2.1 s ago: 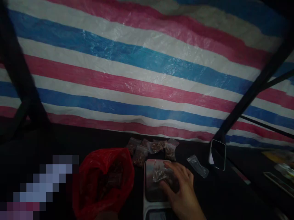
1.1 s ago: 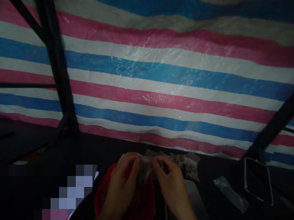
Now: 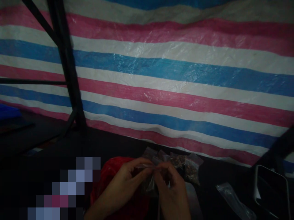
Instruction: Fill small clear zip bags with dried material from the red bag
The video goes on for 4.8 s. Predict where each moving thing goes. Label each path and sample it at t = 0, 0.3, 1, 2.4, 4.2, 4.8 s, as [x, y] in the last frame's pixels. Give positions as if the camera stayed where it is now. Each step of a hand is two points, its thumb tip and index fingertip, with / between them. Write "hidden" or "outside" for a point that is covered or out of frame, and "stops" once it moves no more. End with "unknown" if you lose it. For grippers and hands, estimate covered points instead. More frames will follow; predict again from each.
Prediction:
small filled clear zip bag: [150, 179] [149, 179] [146, 181] [136, 181] [191, 166] [182, 167]
left hand: [153, 167]/[155, 165] [152, 166]/[153, 170] [147, 168]/[150, 172] [135, 169]/[141, 171] [101, 161]/[106, 151] unknown
right hand: [154, 168]/[152, 173] [155, 166]/[152, 170] [153, 168]/[149, 168] [142, 169]/[139, 172] [189, 165]/[183, 161] [199, 165]/[193, 157]

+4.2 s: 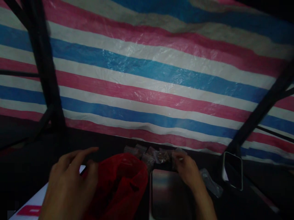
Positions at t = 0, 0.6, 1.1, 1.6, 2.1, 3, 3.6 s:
small filled clear zip bag: [177, 158] [170, 160] stops
small clear zip bag: hidden [180, 153] [191, 155] [152, 165] [139, 187] [74, 181] [105, 190]
right hand: [175, 158]/[171, 155] [183, 157]/[179, 150] [192, 157]/[189, 153] [157, 170]/[153, 156] [143, 174]/[142, 161] [121, 203]/[113, 197] [104, 210]/[96, 201]

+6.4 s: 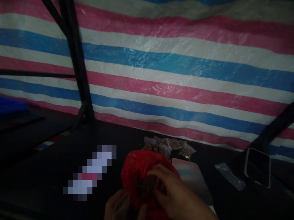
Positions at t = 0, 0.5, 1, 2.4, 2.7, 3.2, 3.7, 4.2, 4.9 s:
small clear zip bag: hidden [115, 186] [120, 176] [104, 175] [107, 184] [121, 179] [121, 179] [122, 176] [111, 181]
red plastic bag: [147, 180] [149, 179] [146, 174] [143, 178] [145, 180] [144, 176] stops
small clear scoop cup: [148, 185] hidden hidden [150, 173] [142, 177] [131, 172] [130, 172] [139, 174] [151, 176]
right hand: [159, 192]/[141, 180] [165, 185]/[153, 173] [157, 175]/[143, 168] [148, 181]/[139, 170] [144, 183]/[140, 170] [133, 183]/[126, 166] [140, 179]/[121, 170] [140, 176]/[122, 165] [157, 179]/[144, 172]

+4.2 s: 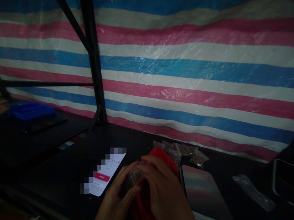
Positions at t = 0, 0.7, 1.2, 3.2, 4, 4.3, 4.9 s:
small clear zip bag: [133, 179] [123, 184] [115, 187] [131, 175] [125, 174] [122, 173] [113, 173]
red plastic bag: [155, 180] [155, 180] [151, 191] [162, 188] [156, 187] [156, 187] [159, 186]
small clear scoop cup: [149, 178] [161, 182] [156, 188] hidden [157, 189] [157, 188] [155, 176]
right hand: [150, 181]/[133, 168] [167, 186]/[155, 177] [159, 199]/[149, 185] [172, 193]/[158, 178] [165, 203]/[151, 188] [159, 202]/[149, 188] [160, 185]/[155, 174]

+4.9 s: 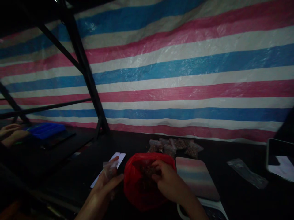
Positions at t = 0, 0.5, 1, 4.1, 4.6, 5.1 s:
small clear zip bag: [110, 170] [136, 167] [141, 164] [125, 172] [127, 176] hidden
red plastic bag: [148, 180] [148, 180] [148, 180] [141, 164] [143, 166] [143, 168]
small clear scoop cup: [150, 170] [154, 165] [154, 159] hidden hidden hidden
left hand: [124, 170]/[116, 157] [146, 164]/[143, 154] [142, 164]/[146, 154] [138, 171]/[127, 158] [138, 171]/[128, 162] unknown
right hand: [154, 177]/[149, 168] [157, 171]/[151, 162] [155, 165]/[151, 154] [157, 168]/[148, 161] [160, 169]/[149, 165] [158, 180]/[146, 173]

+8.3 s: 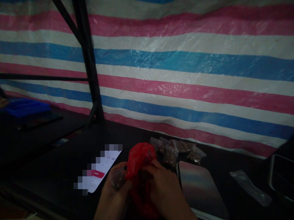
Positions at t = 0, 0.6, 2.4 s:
small clear zip bag: [118, 178] [124, 176] hidden
small clear scoop cup: hidden [149, 166] [146, 178]
left hand: [136, 178]/[128, 163] [136, 170]/[132, 163] unknown
right hand: [155, 183]/[140, 172] [151, 172]/[144, 161] [151, 186]/[143, 176]

